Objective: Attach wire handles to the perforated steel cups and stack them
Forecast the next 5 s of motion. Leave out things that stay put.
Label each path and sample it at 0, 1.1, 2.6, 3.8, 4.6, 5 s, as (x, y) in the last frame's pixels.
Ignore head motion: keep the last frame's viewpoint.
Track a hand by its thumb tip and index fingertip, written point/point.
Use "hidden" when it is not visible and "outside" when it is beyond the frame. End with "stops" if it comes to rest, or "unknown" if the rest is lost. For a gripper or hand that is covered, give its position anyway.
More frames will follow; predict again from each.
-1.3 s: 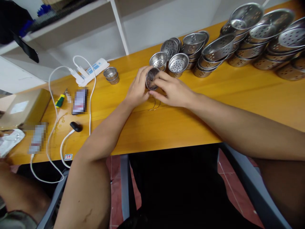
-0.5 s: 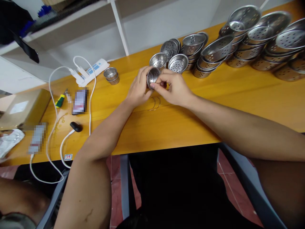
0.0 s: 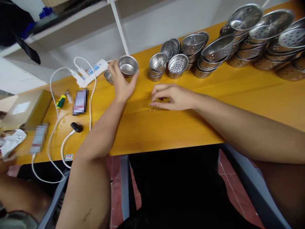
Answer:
small perforated steel cup: (128, 66) hidden (108, 69) hidden hidden hidden
small perforated steel cup: (178, 64) (178, 64) (154, 83) (101, 62) (105, 65) (106, 65)
right hand: (151, 107)/(153, 107) (156, 93)/(156, 89) (153, 96)/(154, 95) (153, 104)/(158, 104) (154, 108)/(157, 107) (157, 91)/(157, 87)

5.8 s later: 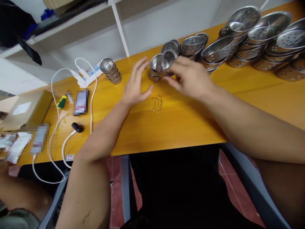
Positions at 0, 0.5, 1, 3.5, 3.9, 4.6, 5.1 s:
small perforated steel cup: (168, 61) (154, 81) (154, 80) (107, 61) (101, 61) stops
small perforated steel cup: (156, 63) (156, 63) (156, 63) (156, 63) (156, 63) (164, 55) (150, 81)
left hand: (152, 88)/(148, 63) (156, 92)/(157, 72) (155, 91)/(154, 70) (121, 76)/(116, 61) (113, 68)/(96, 48) (150, 89)/(143, 66) (154, 93)/(152, 73)
right hand: (162, 79)/(161, 77) (150, 90)/(160, 90) (153, 85)/(161, 89) (155, 109)/(158, 108) (158, 83)/(157, 71) (162, 71)/(158, 70) (151, 96)/(147, 91)

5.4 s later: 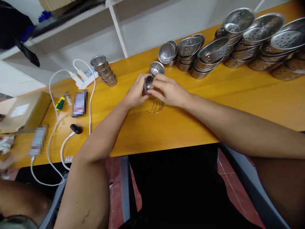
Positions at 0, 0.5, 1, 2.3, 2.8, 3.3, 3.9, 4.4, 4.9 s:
small perforated steel cup: (149, 84) (149, 84) (132, 80) (131, 79) (131, 79) (131, 79) (131, 79) hidden hidden
small perforated steel cup: (157, 69) (157, 69) (157, 69) (149, 80) (151, 80) (151, 80) (129, 72) (132, 75) (131, 75)
left hand: (153, 95)/(152, 77) (154, 94)/(152, 76) (138, 87)/(128, 75) (151, 93)/(148, 70) (153, 92)/(151, 73) (152, 91)/(150, 71) (135, 79)/(124, 70) (137, 82)/(127, 69) (138, 82)/(125, 67)
right hand: (147, 93)/(150, 93) (149, 89)/(155, 92) (152, 104)/(156, 102) (147, 94)/(144, 90) (147, 88)/(154, 92) (150, 84)/(154, 87) (151, 108)/(154, 106) (152, 95)/(156, 96) (156, 87)/(154, 83)

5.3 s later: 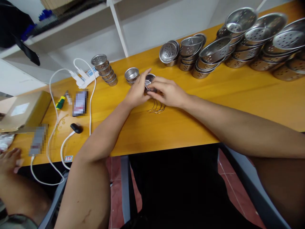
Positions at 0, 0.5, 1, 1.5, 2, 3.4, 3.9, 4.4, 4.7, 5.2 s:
small perforated steel cup: (150, 82) (149, 86) (151, 82) (146, 81) (123, 66) (132, 71) stops
small perforated steel cup: (167, 52) (167, 52) (167, 52) (167, 52) (167, 52) (169, 52) (163, 65) (151, 75) (149, 79) (150, 79)
left hand: (157, 96)/(153, 73) (156, 98)/(153, 74) (157, 95)/(153, 72) (155, 91)/(145, 67) (129, 73)/(120, 58) (135, 79)/(126, 66) (138, 80)/(127, 63) (155, 93)/(148, 64) (153, 90)/(148, 66) (153, 91)/(151, 70)
right hand: (148, 93)/(145, 91) (151, 95)/(152, 95) (150, 90)/(158, 92) (152, 91)/(159, 93) (154, 106)/(153, 105) (159, 76)/(167, 59) (157, 75)/(161, 64) (152, 86)/(148, 69) (148, 94)/(144, 84) (147, 91)/(150, 94)

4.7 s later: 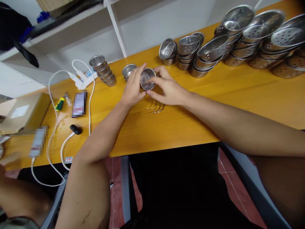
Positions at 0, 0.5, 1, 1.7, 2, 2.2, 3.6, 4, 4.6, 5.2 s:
small perforated steel cup: (147, 79) (147, 79) (148, 79) (123, 65) (128, 67) (128, 68) (123, 63) stops
small perforated steel cup: (167, 48) (167, 48) (167, 48) (167, 48) (167, 48) (167, 48) (165, 51) (141, 72) (142, 81) (142, 80)
left hand: (152, 90)/(146, 66) (152, 91)/(149, 70) (152, 90)/(148, 68) (130, 73)/(117, 58) (133, 75)/(122, 61) (134, 76)/(123, 62) (128, 77)/(118, 73) (143, 86)/(134, 71) (148, 93)/(143, 72) (149, 90)/(143, 73)
right hand: (146, 94)/(142, 85) (145, 91)/(148, 95) (151, 78)/(152, 85) (152, 100)/(152, 101) (151, 99)/(150, 99) (152, 100)/(151, 100) (158, 72)/(164, 64) (144, 87)/(144, 81) (145, 92)/(142, 91) (143, 92)/(135, 78)

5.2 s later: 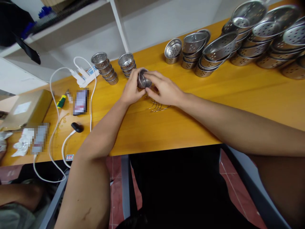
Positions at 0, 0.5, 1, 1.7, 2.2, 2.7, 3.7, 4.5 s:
small perforated steel cup: (144, 79) (147, 80) (145, 79) (148, 80) (140, 75) (134, 69) (124, 58) (140, 63)
curved wire handle: hidden hidden hidden hidden (152, 88) (149, 96) stops
left hand: (152, 89)/(145, 72) (149, 90)/(147, 71) (149, 90)/(146, 70) (151, 91)/(148, 71) (148, 86)/(137, 65) unknown
right hand: (145, 91)/(137, 76) (144, 93)/(139, 81) (142, 90)/(147, 88) (142, 80)/(155, 88) (159, 64)/(158, 81) (144, 96)/(149, 96) (145, 95)/(151, 96) (146, 87)/(143, 58)

